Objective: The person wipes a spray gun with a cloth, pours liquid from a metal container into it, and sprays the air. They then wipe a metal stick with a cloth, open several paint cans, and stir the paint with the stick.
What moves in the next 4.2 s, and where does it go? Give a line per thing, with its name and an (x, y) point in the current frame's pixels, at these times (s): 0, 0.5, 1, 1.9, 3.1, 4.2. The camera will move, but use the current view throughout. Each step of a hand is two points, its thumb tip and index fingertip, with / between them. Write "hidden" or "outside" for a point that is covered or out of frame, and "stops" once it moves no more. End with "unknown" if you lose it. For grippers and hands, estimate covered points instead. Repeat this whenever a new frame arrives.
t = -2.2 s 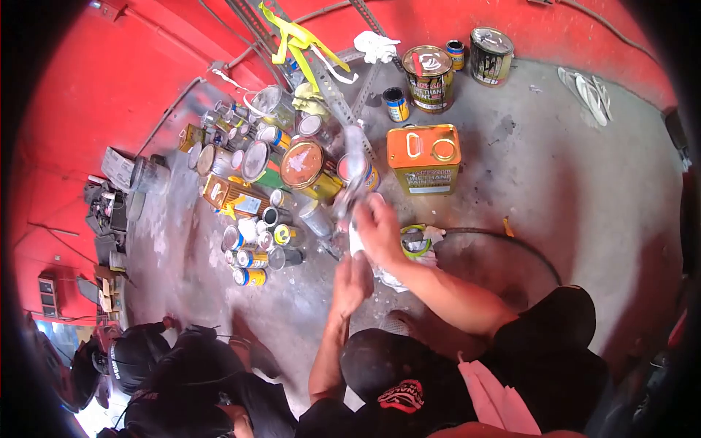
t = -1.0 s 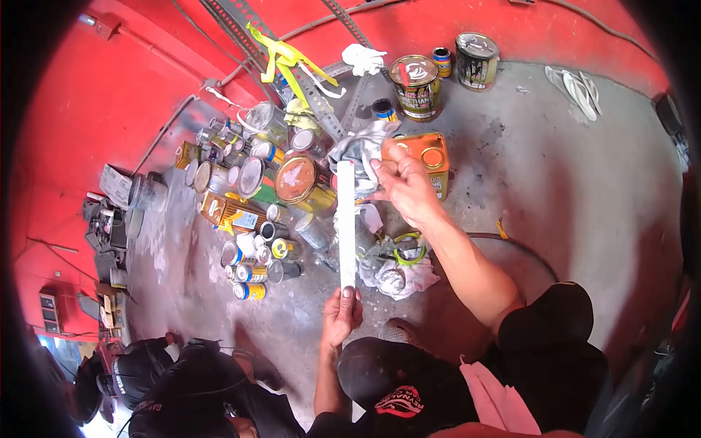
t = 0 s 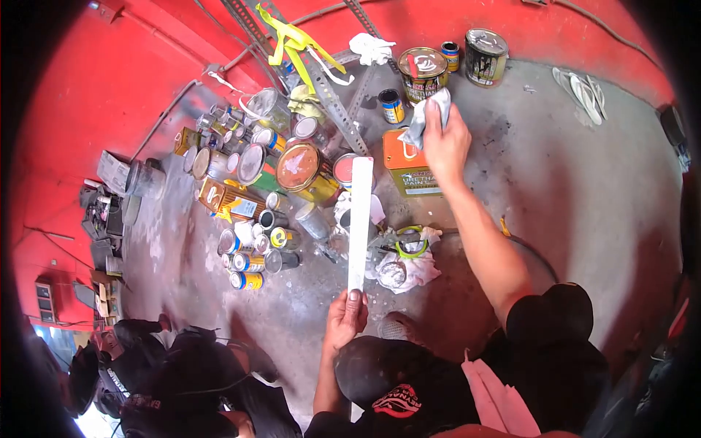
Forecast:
flat metal stirring stick: (359, 230) (359, 225) (362, 212) (371, 237) (281, 207) (298, 212)
grey-white wiping cloth: (426, 117) (366, 176) (365, 171) (381, 154) (335, 258) (335, 252)
left hand: (355, 289)/(365, 299) (358, 279)/(369, 290) (362, 274)/(371, 285) (360, 282)/(371, 280) (262, 198)/(286, 185) (283, 196)/(294, 197)
right hand: (425, 104)/(422, 117) (365, 169)/(368, 167) (359, 170)/(352, 164) (374, 146)/(370, 140) (325, 256)/(325, 253) (324, 246)/(324, 250)

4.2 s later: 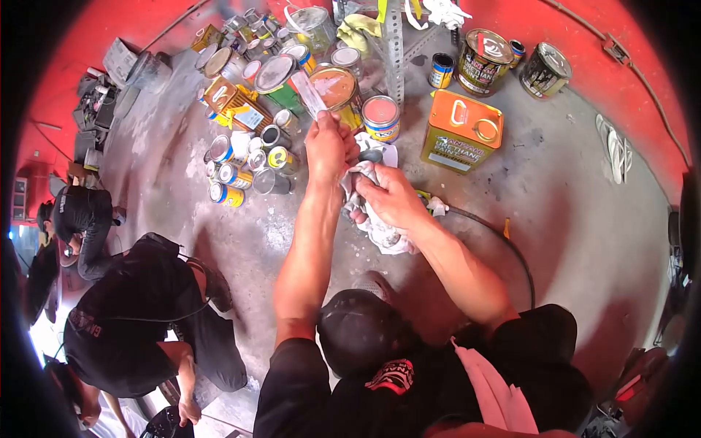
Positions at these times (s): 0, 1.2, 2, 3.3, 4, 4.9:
flat metal stirring stick: (330, 129) (290, 125) (344, 105) (403, 168) (407, 184) (279, 143)
grey-white wiping cloth: (360, 186) (336, 199) (379, 190) (407, 146) (425, 134) (316, 81)
left hand: (319, 106)/(333, 111) (269, 110)/(297, 110) (363, 151)/(372, 157) (382, 224)/(381, 245) (379, 229)/(381, 247) (306, 181)/(319, 183)
right hand: (352, 175)/(347, 181) (345, 187)/(348, 159) (382, 173)/(376, 172) (415, 132)/(406, 134) (415, 124)/(408, 130) (293, 108)/(302, 91)

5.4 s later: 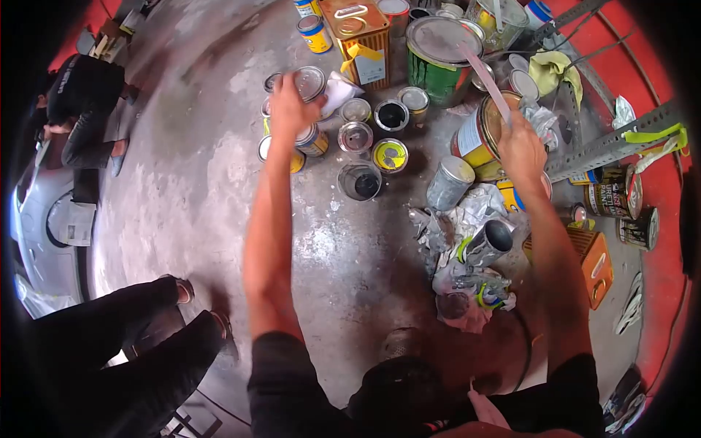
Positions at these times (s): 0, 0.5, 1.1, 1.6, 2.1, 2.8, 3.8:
flat metal stirring stick: (501, 106) (501, 106) (502, 112) (499, 105) (499, 106) (571, 208) (490, 321)
medium orange and blue paint can: (309, 89) (301, 90) (337, 208) (383, 281) stops
medium round metal lid: (307, 83) (299, 82) (307, 206) (382, 290) stops
small yellow and blue paint can: (285, 157) (285, 157) (285, 157) (285, 157) (280, 154) (429, 336) (417, 319)
small round metal lid: (269, 149) (269, 149) (269, 149) (269, 149) (270, 148) (422, 344) (418, 326)
left hand: (323, 94)/(300, 72) (310, 100)/(300, 59) (324, 239)/(319, 144) (367, 267)/(354, 220) (283, 158)/(268, 133) (420, 361)/(432, 326) (399, 349)/(383, 323)
right hand: (511, 125)/(513, 111) (511, 135)/(516, 129) (509, 135)/(514, 120) (509, 132)/(513, 127) (508, 134)/(514, 125) (569, 233)/(568, 222) (494, 329)/(488, 332)

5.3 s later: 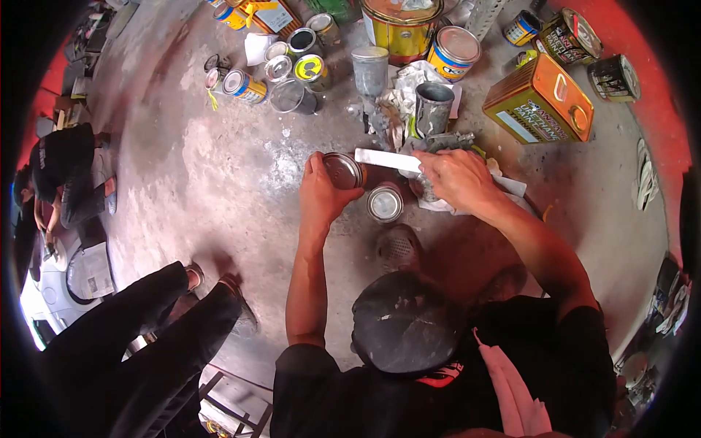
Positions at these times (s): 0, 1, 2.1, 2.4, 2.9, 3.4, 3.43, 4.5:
flat metal stirring stick: (436, 169) (445, 133) (470, 119) (467, 115) (458, 127) (433, 149) (431, 157) (392, 196)
medium round metal lid: (340, 172) (284, 211) (271, 56) (290, 61) stops
small yellow and blue paint can: (386, 201) (386, 201) (386, 201) (386, 201) (386, 201) (388, 202) (389, 204) (376, 232)
small round metal lid: (384, 204) (384, 204) (384, 204) (384, 204) (384, 204) (389, 202) (390, 204) (397, 231)
left hand: (359, 187)/(324, 152) (255, 216)/(276, 193) (236, 48)/(263, 42) (268, 30)/(268, 51) (334, 220)/(319, 207) (409, 213)/(378, 189) (409, 214)/(379, 189) (395, 239)/(359, 209)
right hand: (432, 167)/(421, 158) (446, 137)/(442, 134) (478, 127)/(472, 125) (476, 121)/(470, 118) (460, 136)/(456, 125) (429, 181)/(421, 162) (422, 195)/(416, 172) (409, 233)/(392, 203)

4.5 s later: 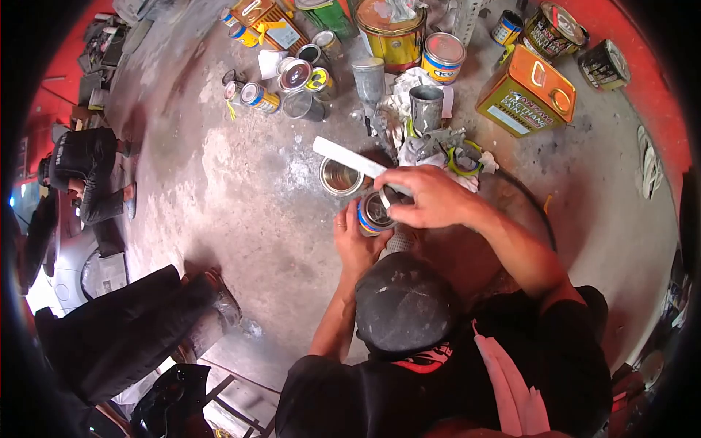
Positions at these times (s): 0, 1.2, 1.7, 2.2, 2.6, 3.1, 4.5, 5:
flat metal stirring stick: (383, 175) (457, 101) (462, 105) (464, 107) (440, 111) (378, 87) (313, 54) (316, 8)
small yellow and blue paint can: (375, 215) (308, 180) (319, 168) (315, 166) (315, 163) (325, 168) (266, 114) (281, 106)
small round metal lid: (387, 201) (429, 112) (427, 113) (425, 116) (426, 126) (391, 139) (353, 77) (357, 37)
left hand: (394, 223)/(360, 194) (303, 198)/(303, 156) (307, 170)/(332, 143) (331, 164)/(348, 141) (319, 181)/(305, 141) (349, 183)/(306, 139) (285, 115)/(257, 115) (214, 60)/(200, 60)
right hand: (400, 207)/(384, 183) (445, 116)/(435, 96) (445, 119)/(439, 101) (448, 122)/(442, 99) (424, 129)/(420, 109) (394, 146)/(384, 101) (299, 78)/(312, 63) (308, 29)/(316, 19)

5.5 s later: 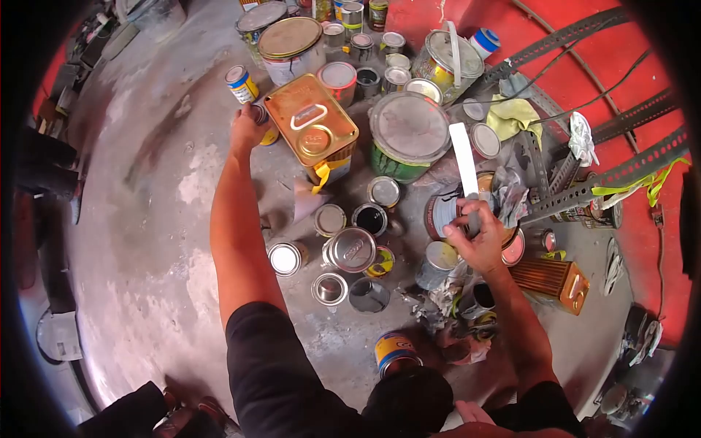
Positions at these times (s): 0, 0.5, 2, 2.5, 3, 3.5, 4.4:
flat metal stirring stick: (469, 186) (473, 186) (425, 354) (396, 336) (418, 336) (414, 379) (515, 346)
small round metal lid: (466, 222) (390, 235) stops
small yellow and blue paint can: (261, 124) (233, 149) (341, 353) (340, 357) (342, 359) stops
small round metal lid: (255, 114) (209, 148) (339, 345) (338, 348) (288, 371) (336, 396) (508, 357)
left hand: (272, 123)/(253, 98) (234, 154)/(201, 137) (356, 349)/(326, 331) (355, 348)/(327, 333) (265, 380)/(284, 359) (311, 404)/(322, 378) (357, 357)/(317, 349)
right hand: (444, 228)/(464, 209) (458, 213)/(465, 209) (399, 356)/(391, 342) (383, 336)/(380, 328) (411, 347)/(413, 337) (399, 400)/(403, 368) (496, 374)/(506, 343)

